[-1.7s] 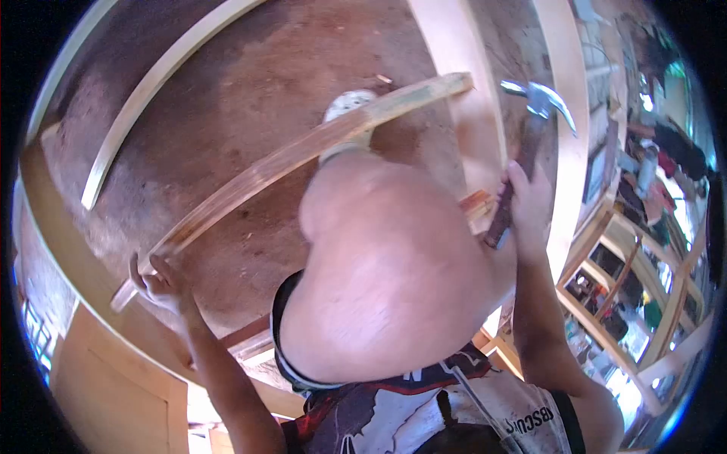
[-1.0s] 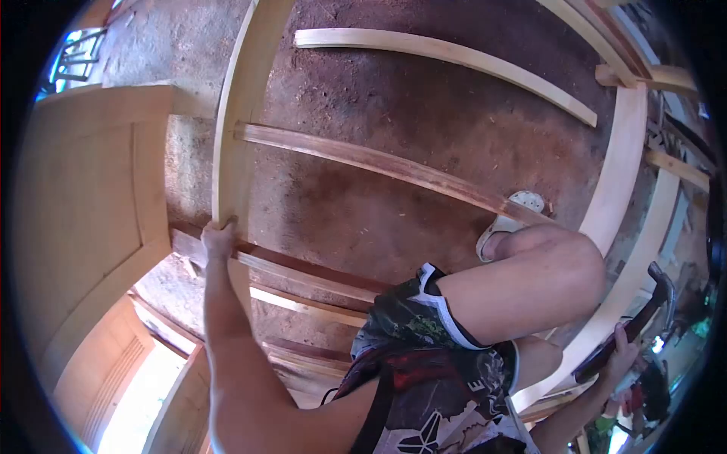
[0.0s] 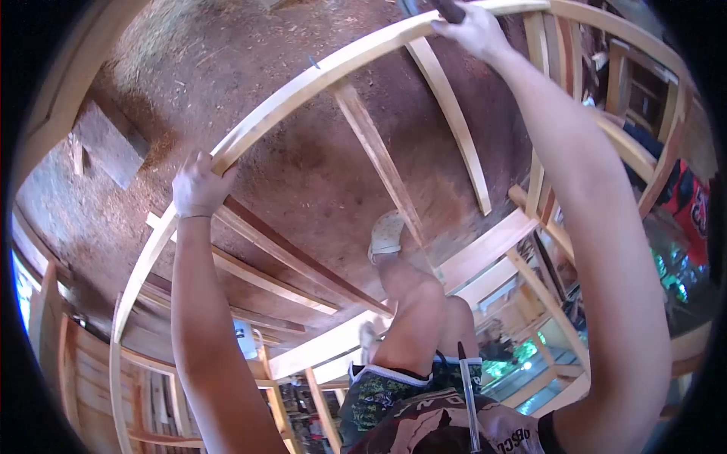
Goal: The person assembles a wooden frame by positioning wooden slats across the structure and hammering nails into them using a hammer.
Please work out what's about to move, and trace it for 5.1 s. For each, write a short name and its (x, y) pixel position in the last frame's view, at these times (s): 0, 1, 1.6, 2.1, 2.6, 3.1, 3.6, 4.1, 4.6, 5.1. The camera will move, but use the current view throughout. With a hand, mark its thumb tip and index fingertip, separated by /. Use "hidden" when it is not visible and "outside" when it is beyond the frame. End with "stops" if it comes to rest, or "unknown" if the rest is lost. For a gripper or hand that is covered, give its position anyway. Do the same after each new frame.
claw hammer with dark handle: (441, 7) (441, 10) (443, 9) (512, 91) (471, 19) (386, 108) (386, 114) (393, 111) (394, 114) (398, 119)
reddish-brown wooden slat: (382, 161) (382, 161) (382, 161) (424, 251) (360, 130) (377, 147) (375, 144) (380, 155) stops
left hand: (232, 166)/(211, 164) (230, 171)/(208, 162) (235, 149)/(221, 154) (345, 100)/(310, 102) (388, 124)/(350, 124) (377, 138)/(355, 133) (371, 139)/(356, 137) (373, 140)/(354, 135) (378, 142)/(355, 137) (382, 143)/(359, 138)
right hand: (437, 25)/(447, 15) (442, 32)/(447, 17) (453, 101)/(450, 90) (509, 142)/(501, 129) (459, 46)/(455, 31) (397, 99)/(384, 87) (331, 116)/(329, 112) (327, 86)/(328, 96) (367, 92)/(362, 89) (351, 93)/(344, 90)

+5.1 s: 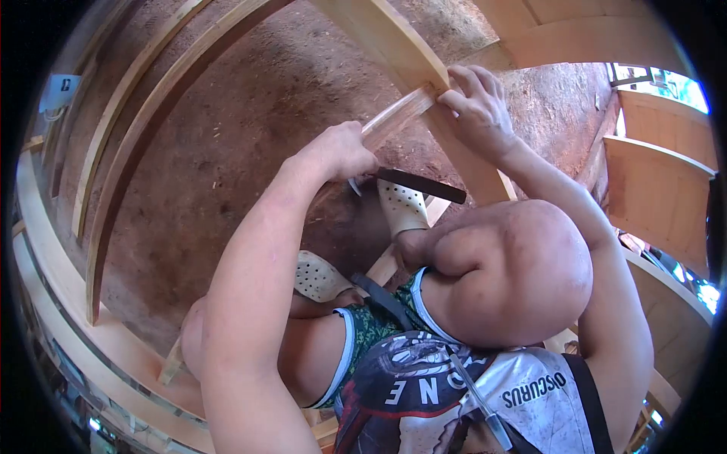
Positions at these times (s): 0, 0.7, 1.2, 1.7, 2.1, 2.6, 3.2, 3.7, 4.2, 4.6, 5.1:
claw hammer with dark handle: (404, 179) (395, 177) (503, 158) (529, 117) (503, 131) (500, 134) (530, 100) (507, 113) (532, 108) (555, 105) (533, 109)
reddish-brown wooden slat: (323, 193) (284, 214) (288, 209) (351, 157) (273, 224) (281, 219) (275, 225) (273, 225) (338, 176) (328, 191) (333, 184)
left hand: (371, 167)/(356, 147) (414, 115)/(410, 103) (413, 117)/(413, 101) (420, 49)/(407, 74) (420, 92)/(416, 86) (418, 105)/(421, 88) (422, 102)/(416, 86) (417, 103)/(410, 86) (408, 133)/(386, 123) (400, 135)/(380, 128) (404, 130)/(383, 122)
right hand: (441, 106)/(444, 97) (407, 198)/(403, 181) (511, 209)/(484, 176) (527, 143)/(522, 136) (474, 211)/(461, 199) (468, 235)/(454, 224) (480, 229)/(464, 220) (482, 223)/(466, 216) (539, 122)/(531, 123) (558, 107)/(548, 110) (536, 121)/(529, 124)

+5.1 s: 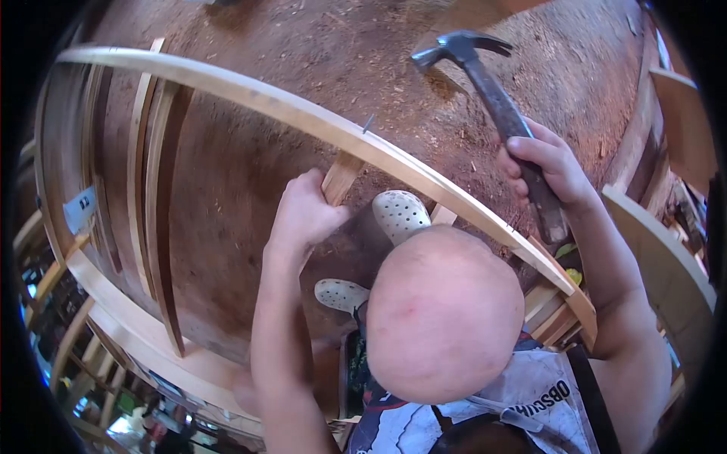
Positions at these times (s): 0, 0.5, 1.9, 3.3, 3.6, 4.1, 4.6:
claw hammer with dark handle: (508, 119) (474, 155) (445, 231) (511, 172) (519, 140) (485, 162) (473, 145)
reddish-brown wooden slat: (307, 252) (276, 293) (283, 278) (275, 288) (263, 317) (308, 223) (309, 238)
left hand: (339, 204)/(322, 194) (319, 233)/(310, 216) (319, 227)/(318, 205) (315, 226)/(312, 210) (318, 228)/(306, 217) (323, 230)/(311, 219) (313, 258)/(293, 246)
right hand: (511, 142)/(505, 145) (477, 239)/(480, 211) (479, 243)/(454, 221) (533, 225)/(512, 164) (515, 168)/(507, 152) (493, 157)/(481, 170) (481, 181)/(469, 158)

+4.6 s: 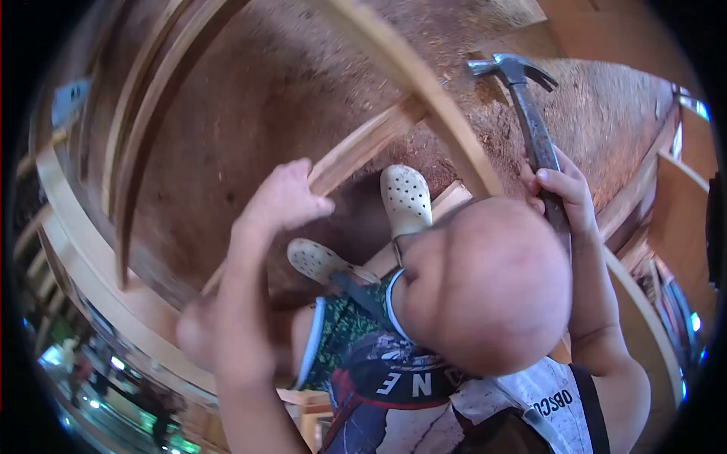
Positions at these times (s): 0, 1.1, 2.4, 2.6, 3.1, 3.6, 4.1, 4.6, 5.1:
claw hammer with dark handle: (538, 142) (547, 150) (364, 227) (360, 219) (446, 199) (578, 154) (623, 143) (582, 132) (537, 136)
reddish-brown wooden slat: (316, 185) (251, 245) (262, 229) (263, 228) (257, 236) (325, 175) (320, 182) stops
left hand: (329, 202)/(307, 184) (313, 194)/(315, 179) (320, 181)/(326, 164) (324, 184)/(329, 163) (319, 181)/(321, 165) (324, 190)/(312, 177) (325, 192)/(316, 179) stops
right hand: (541, 172)/(526, 152) (539, 199)/(537, 183) (389, 296)/(390, 262) (385, 311)/(382, 276) (456, 250)/(443, 222) (573, 173)/(564, 168) (615, 128)/(604, 133) (581, 140)/(573, 144) (557, 154)/(548, 162)

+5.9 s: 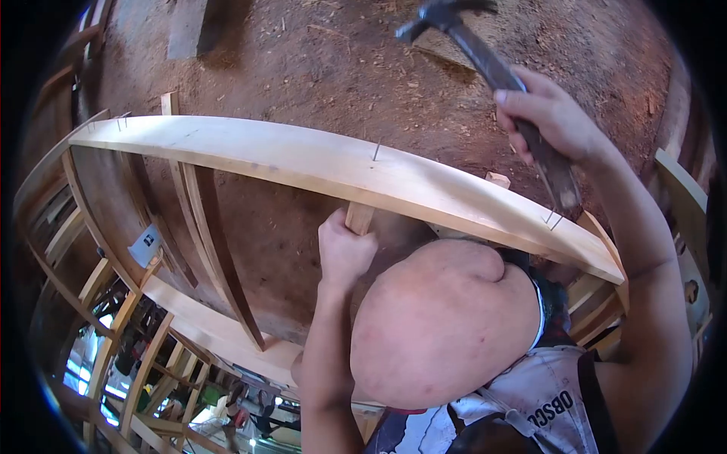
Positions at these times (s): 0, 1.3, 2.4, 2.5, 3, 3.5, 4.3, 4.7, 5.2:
claw hammer with dark handle: (508, 91) (464, 159) (455, 128) (454, 146) (540, 236) (608, 249) (579, 231) (588, 280) (404, 384)
reddish-brown wooden slat: (356, 225) (357, 227) (321, 288) (325, 287) (341, 276) (371, 196) stops
left hand: (372, 227)/(360, 225) (367, 225)/(356, 229) (364, 226)/(356, 219) (359, 228)/(354, 218) (366, 242)/(360, 211) (364, 239)/(358, 211) (373, 204)/(362, 195) (372, 197)/(356, 176) (368, 178)/(346, 171)
right hand: (497, 102)/(503, 107) (483, 157)/(486, 153) (467, 162)/(470, 157) (466, 190)/(464, 177) (468, 268)/(473, 247) (596, 238)/(598, 241) (579, 235)/(588, 234) (579, 284)/(587, 289) (412, 376)/(411, 375)

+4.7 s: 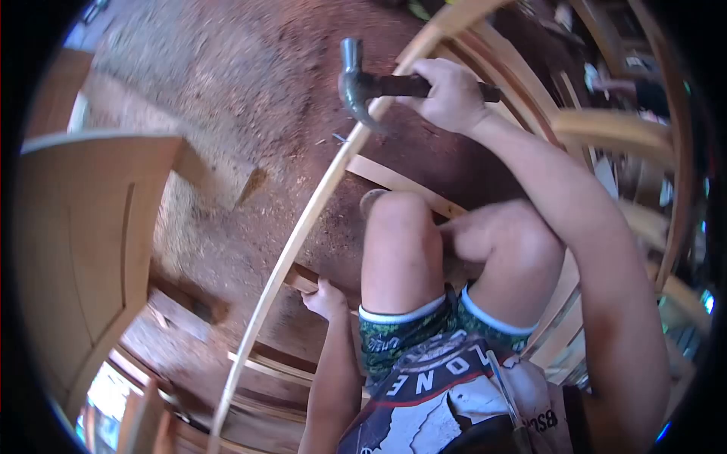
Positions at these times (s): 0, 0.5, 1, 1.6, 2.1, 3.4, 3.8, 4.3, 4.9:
claw hammer with dark handle: (403, 86) (554, 293) hidden hidden hidden hidden hidden (563, 354) (580, 348)
pale wooden slat: (409, 188) (409, 188) (409, 188) (428, 205) (465, 223) (496, 177) (491, 147) (538, 223) (519, 233)
left hand: (320, 276)/(309, 279) (313, 271)/(310, 282) (425, 184)/(422, 171) (455, 223)/(457, 212) (497, 252)/(505, 246) (548, 240)/(555, 235) (555, 212)/(554, 208) (593, 308)/(595, 295) (573, 269)/(572, 235)
right hand: (406, 99)/(419, 83) (548, 281)/(549, 281) (489, 331)/(491, 334) (483, 329)/(484, 332) (479, 324)/(479, 327) (490, 332)/(489, 336) (493, 340)/(491, 344) (580, 349)/(575, 347) (590, 352)/(593, 344)

